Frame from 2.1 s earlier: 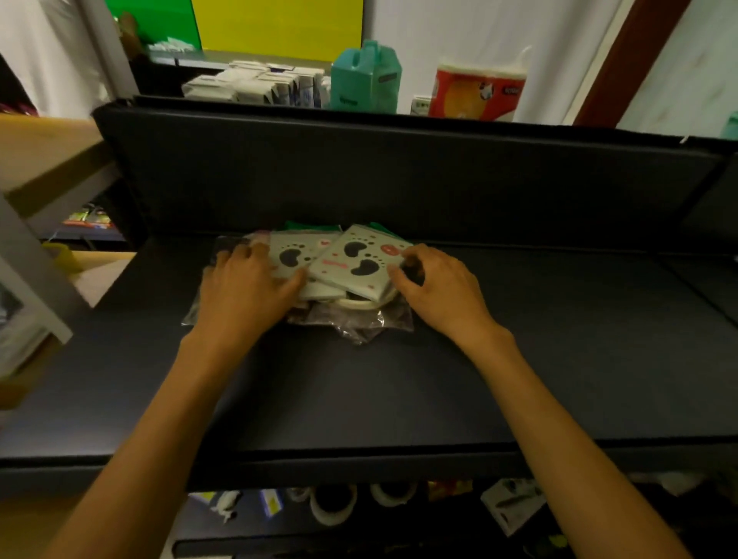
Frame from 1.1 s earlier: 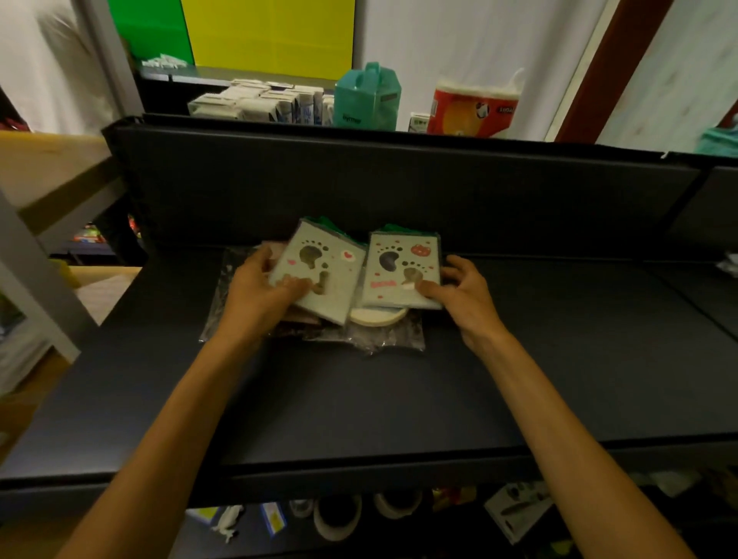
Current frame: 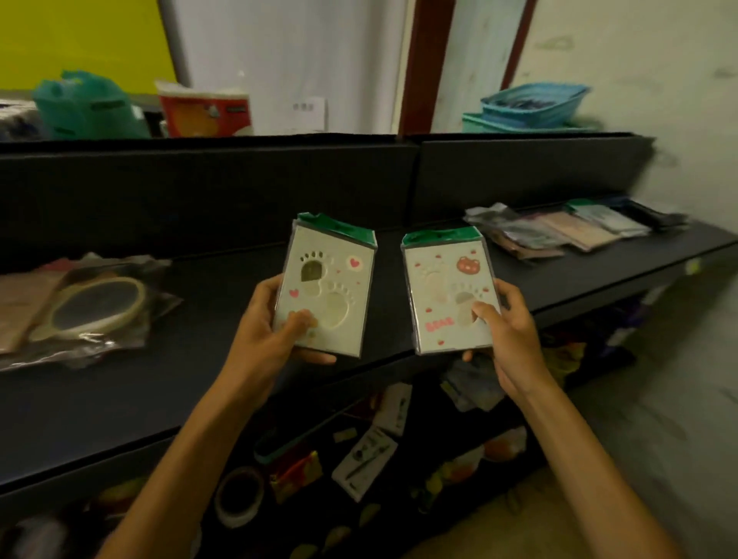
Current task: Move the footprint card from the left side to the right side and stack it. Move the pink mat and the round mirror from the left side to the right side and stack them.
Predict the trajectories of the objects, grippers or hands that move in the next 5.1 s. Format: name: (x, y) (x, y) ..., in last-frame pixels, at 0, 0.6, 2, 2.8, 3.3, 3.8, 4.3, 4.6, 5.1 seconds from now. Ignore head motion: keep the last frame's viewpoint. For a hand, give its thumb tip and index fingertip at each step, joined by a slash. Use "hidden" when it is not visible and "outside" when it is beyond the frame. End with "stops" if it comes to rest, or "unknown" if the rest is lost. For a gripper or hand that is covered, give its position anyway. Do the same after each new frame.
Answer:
footprint card with hearts: (326, 286) (562, 274) (594, 191) (605, 194) (609, 211) stops
footprint card with red bear: (451, 290) (693, 313) (628, 203) (622, 213) hidden hidden hidden hidden hidden
left hand: (309, 310)/(295, 272) (556, 291)/(538, 248) (600, 198)/(583, 175) (614, 200)/(599, 179) (622, 208)/(599, 196) (627, 211)/(606, 197) (605, 231)/(578, 214) (576, 263)/(545, 240) (479, 350)/(437, 332)
right hand: (475, 301)/(483, 282) (714, 327)/(726, 309) (638, 202)/(635, 193) (647, 206)/(640, 198) (666, 205)/(657, 197) (661, 203)/(652, 195) (626, 214)/(614, 205) (595, 240)/(580, 229) (497, 290)/(479, 277)

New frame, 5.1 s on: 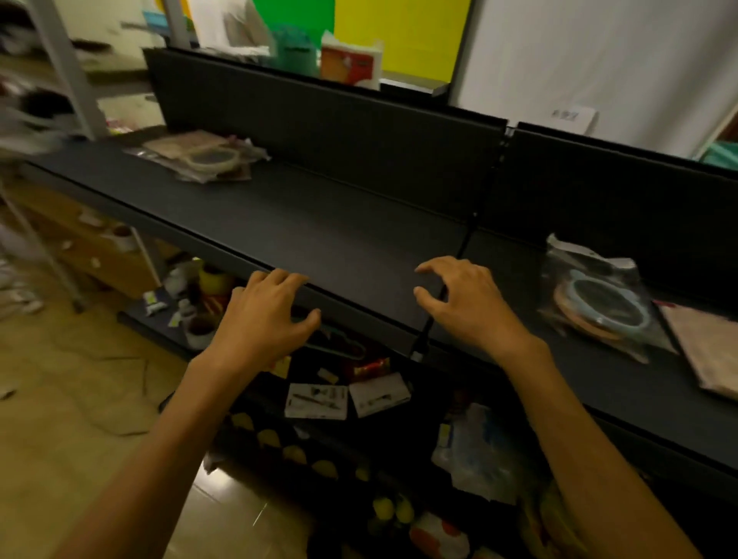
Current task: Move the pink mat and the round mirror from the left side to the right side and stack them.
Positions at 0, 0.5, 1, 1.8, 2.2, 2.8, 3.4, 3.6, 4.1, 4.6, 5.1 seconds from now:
pink quilted mat: (182, 144) (182, 144) (182, 144) (195, 150) (196, 153) (189, 138) (226, 159) (261, 178) (367, 233) (494, 261) (553, 232)
cream round mirror in plastic bag: (214, 158) (214, 158) (214, 158) (215, 160) (219, 163) (228, 164) (269, 195) (308, 225) (468, 346) (634, 403) (684, 311)
left hand: (322, 306)/(310, 269) (213, 221)/(209, 198) (177, 165)/(176, 144) (165, 141)/(174, 127) (167, 144)/(173, 127) (156, 126)/(161, 111) (190, 149)/(198, 129) (224, 171)/(233, 146) (328, 230)/(337, 196) (464, 259)/(466, 222) (540, 234)/(531, 200)
right hand: (414, 288)/(415, 269) (292, 212)/(298, 198) (243, 172)/(253, 160) (205, 160)/(242, 155) (215, 158)/(241, 162) (236, 161)/(245, 158) (277, 198)/(292, 196) (325, 234)/(332, 230) (503, 377)/(522, 377) (693, 451)/(717, 448) outside

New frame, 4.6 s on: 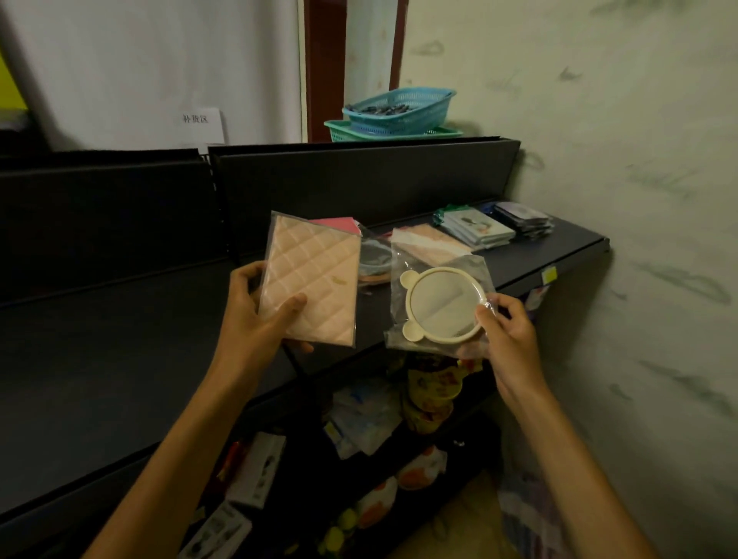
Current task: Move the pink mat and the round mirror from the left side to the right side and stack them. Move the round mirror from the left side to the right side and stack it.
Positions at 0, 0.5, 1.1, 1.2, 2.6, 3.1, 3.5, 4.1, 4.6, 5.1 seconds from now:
pink quilted mat: (311, 279) (321, 226) (312, 226) (317, 224) (433, 234) (433, 240) stops
cream round mirror in plastic bag: (445, 304) (410, 236) (373, 246) stops
left hand: (301, 295)/(272, 263) (318, 238)/(289, 215) (313, 238)/(280, 218) (319, 235)/(284, 216) (438, 230)/(415, 222) (452, 230)/(430, 212) (457, 242)/(432, 223) (331, 341)/(289, 306) (33, 460)/outside outside
right hand: (478, 306)/(481, 296) (434, 230)/(433, 225) (388, 231)/(391, 226) (394, 230)/(396, 224) (506, 216)/(498, 208) (491, 216)/(483, 210) (474, 231)/(464, 221) (373, 292)/(359, 278) (136, 368)/(121, 340) outside

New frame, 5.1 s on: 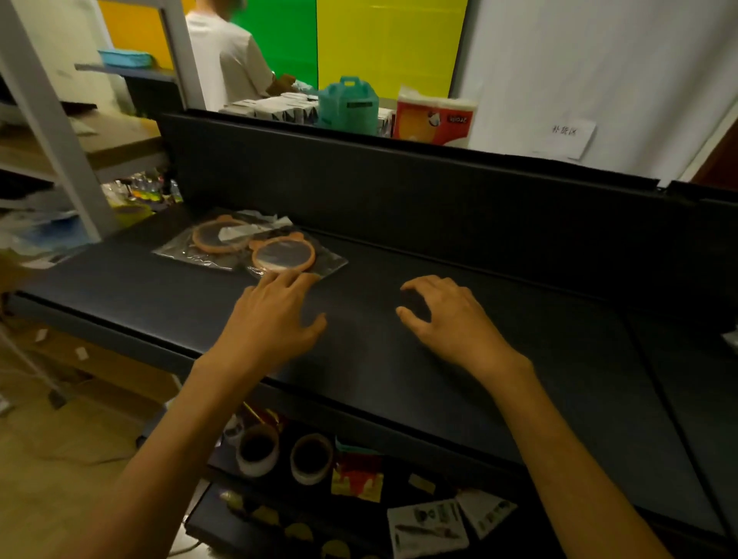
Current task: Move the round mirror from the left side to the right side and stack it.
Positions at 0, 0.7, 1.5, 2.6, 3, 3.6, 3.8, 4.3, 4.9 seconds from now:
orange round mirror in plastic bag: (223, 235) (223, 235) (223, 241) (410, 355) (674, 491) outside outside outside outside
orange round mirror in plastic bag: (284, 255) (284, 255) (291, 266) (590, 480) outside outside outside outside outside
left hand: (331, 312)/(321, 263) (208, 247)/(209, 218) (206, 245)/(199, 206) (384, 362)/(390, 299) (655, 505)/(657, 414) outside outside outside outside
right hand: (395, 308)/(398, 281) (278, 258)/(300, 240) (280, 265)/(322, 243) (647, 498)/(685, 479) outside outside outside outside outside

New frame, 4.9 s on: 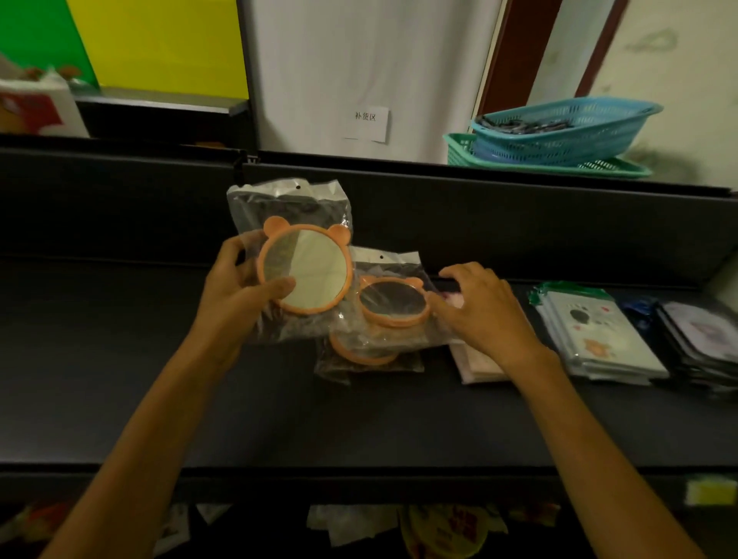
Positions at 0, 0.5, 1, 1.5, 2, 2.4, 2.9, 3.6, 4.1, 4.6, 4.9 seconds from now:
orange round mirror in plastic bag: (304, 269) (391, 279) (388, 290) (390, 289) (385, 289) (370, 295) (372, 297) (368, 319) (376, 315) (374, 318) (372, 321)
orange round mirror in plastic bag: (394, 301) (394, 301) hidden hidden hidden hidden hidden (373, 284) (383, 280) (381, 285) (379, 286)
left hand: (291, 283)/(267, 236) (383, 279)/(365, 251) (377, 291)/(345, 248) (336, 286)/(308, 252) (358, 297)/(328, 281) (352, 307)/(339, 283) (353, 319)/(339, 274) (360, 340)/(335, 266) (373, 333)/(337, 258) (369, 334)/(344, 265) (364, 337)/(347, 271)
right hand: (426, 290)/(441, 265) (469, 300)/(470, 277) (465, 299)/(465, 275) (455, 294)/(455, 271) (404, 292)/(427, 275) (387, 296)/(403, 286) (386, 308)/(392, 292) (366, 335)/(387, 289) (368, 326)/(394, 278) (373, 330)/(383, 286) (374, 336)/(377, 305)

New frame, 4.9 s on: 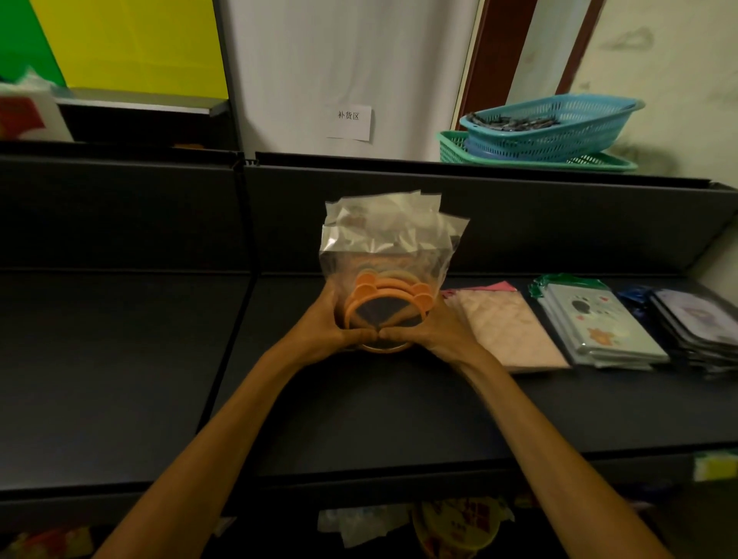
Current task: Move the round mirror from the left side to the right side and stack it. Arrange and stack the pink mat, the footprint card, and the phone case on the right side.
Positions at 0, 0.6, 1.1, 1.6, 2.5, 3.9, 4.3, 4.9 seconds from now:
orange round mirror in plastic bag: (384, 320) (379, 323) (381, 310) (369, 303) (373, 288) stops
orange round mirror in plastic bag: (389, 286) (384, 288) hidden hidden (375, 324) (378, 329) (374, 324) (377, 323)
left hand: (378, 337)/(356, 272) (373, 339)/(350, 274) (373, 324)/(355, 275) (367, 312)/(339, 296) (369, 291)/(348, 292) (370, 298)/(349, 288) (358, 293)/(329, 285) (361, 292)/(328, 236)
right hand: (388, 336)/(387, 305) (388, 338)/(398, 292) (384, 311)/(395, 283) (371, 298)/(377, 293) (400, 296)/(396, 299) (395, 296)/(390, 290) (410, 287)/(416, 273) (443, 303)/(448, 280)

